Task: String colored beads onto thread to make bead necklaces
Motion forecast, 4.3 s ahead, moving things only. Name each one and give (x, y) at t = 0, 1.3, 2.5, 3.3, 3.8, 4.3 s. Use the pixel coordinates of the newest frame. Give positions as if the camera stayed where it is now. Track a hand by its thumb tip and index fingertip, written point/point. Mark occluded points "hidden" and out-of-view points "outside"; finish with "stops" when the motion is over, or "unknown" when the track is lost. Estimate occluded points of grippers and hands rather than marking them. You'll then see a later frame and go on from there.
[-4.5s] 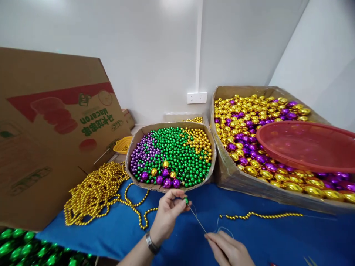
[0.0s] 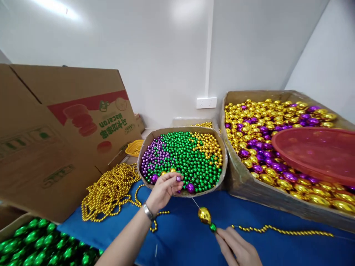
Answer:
long beading needle: hidden (212, 226) (190, 229) (186, 239) (184, 246) (193, 244)
small green bead: hidden (221, 234) (234, 233) stops
medium gold bead: hidden (215, 229) (227, 241) stops
small purple bead: (179, 179) (211, 224) hidden hidden hidden hidden
large green bead: hidden hidden hidden (128, 231) (160, 221) (177, 232)
left hand: (177, 176)/(180, 174) (202, 211)/(203, 212) unknown

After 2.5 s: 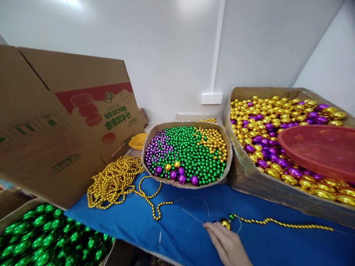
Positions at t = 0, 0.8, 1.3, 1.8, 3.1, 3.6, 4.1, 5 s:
long beading needle: (194, 217) (191, 226) (188, 233) (197, 231) hidden hidden (209, 206) (205, 212)
large green bead: hidden (134, 217) (165, 209) (182, 219) hidden hidden (214, 215) (210, 222)
small gold bead: hidden hidden hidden hidden hidden hidden (198, 186) (194, 193)

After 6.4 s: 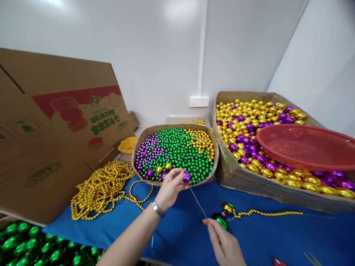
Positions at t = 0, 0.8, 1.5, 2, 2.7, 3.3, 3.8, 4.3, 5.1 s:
long beading needle: (199, 204) (196, 209) (197, 215) (194, 204) stops
medium purple bead: (186, 177) (184, 190) (190, 204) (200, 214) stops
small green bead: hidden hidden hidden hidden (182, 184) (182, 188) (183, 190) (195, 204) (195, 205)
medium gold bead: (168, 166) (168, 166) (168, 166) (168, 166) (168, 166) (168, 166) (168, 166) (172, 171) (179, 181)
left hand: (184, 172)/(186, 171) (181, 187)/(182, 183) (188, 201)/(189, 196) (184, 177)/(186, 180) (181, 181)/(183, 179) (181, 186)/(181, 185) (181, 186)/(181, 186) (174, 169)/(176, 163) (177, 176)/(181, 174)

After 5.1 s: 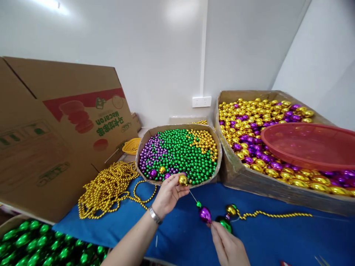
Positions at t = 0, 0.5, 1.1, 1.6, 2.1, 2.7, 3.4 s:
long beading needle: (199, 204) (201, 208) (200, 209) (204, 205) (201, 207) (200, 206) (203, 216)
medium purple bead: (205, 215) (206, 215) (206, 216) (212, 217) (209, 219) (209, 218) (209, 225)
small green bead: (199, 205) (199, 205) (199, 206) (206, 207) (203, 209) (201, 207) (204, 217)
medium gold bead: (183, 180) (191, 195) (190, 197) (199, 197) (195, 199) (194, 197) (198, 210)
small purple bead: hidden hidden hidden hidden hidden (184, 182) (194, 204)
left hand: (180, 176)/(184, 174) (191, 195)/(192, 186) (192, 198)/(191, 190) (177, 172)/(179, 172) (177, 170)/(179, 172) (183, 181)/(184, 178) (195, 197)/(195, 199)
right hand: (215, 231)/(207, 223) (215, 227)/(209, 219) (214, 226)/(210, 223) (217, 222)/(217, 213) (216, 224)/(215, 216) (216, 224)/(215, 216) (216, 229)/(214, 220)

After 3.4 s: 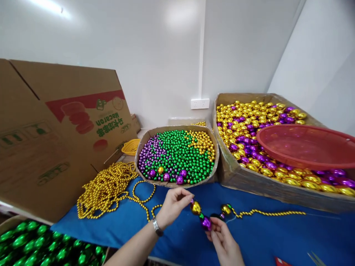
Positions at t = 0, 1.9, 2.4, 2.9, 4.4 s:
long beading needle: (200, 214) hidden (259, 193) (205, 208) (204, 219)
medium purple bead: (206, 223) (190, 199) stops
small green bead: (201, 216) (191, 210) stops
medium gold bead: (196, 208) (193, 219) stops
small purple bead: (191, 202) (203, 228) stops
large green bead: hidden hidden hidden (93, 218) (180, 206)
left hand: (192, 195)/(193, 197) (175, 217)/(187, 209) unknown

